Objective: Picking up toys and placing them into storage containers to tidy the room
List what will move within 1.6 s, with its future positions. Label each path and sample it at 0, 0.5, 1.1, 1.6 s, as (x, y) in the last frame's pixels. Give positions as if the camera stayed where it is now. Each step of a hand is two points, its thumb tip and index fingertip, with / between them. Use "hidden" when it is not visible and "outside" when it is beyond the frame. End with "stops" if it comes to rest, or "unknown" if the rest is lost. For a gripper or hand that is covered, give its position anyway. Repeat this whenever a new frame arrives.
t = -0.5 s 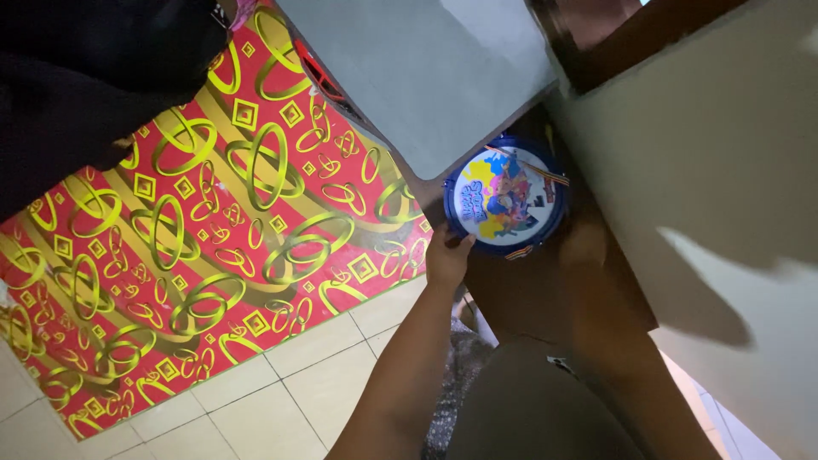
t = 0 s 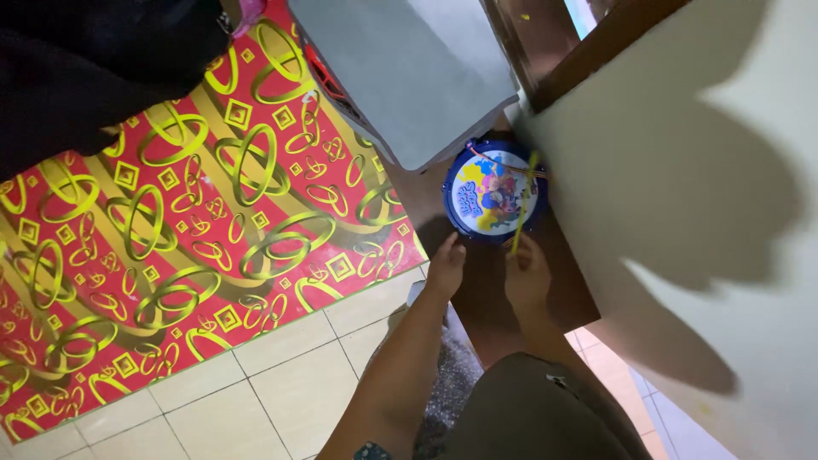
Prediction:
yellow toy drumstick: (524, 207) (497, 225) stops
left hand: (460, 246)/(454, 234) (450, 296)/(444, 275) (430, 384)/(426, 353) outside
right hand: (509, 256)/(522, 237) (491, 277)/(500, 261) (528, 338)/(545, 311) outside/(546, 446)

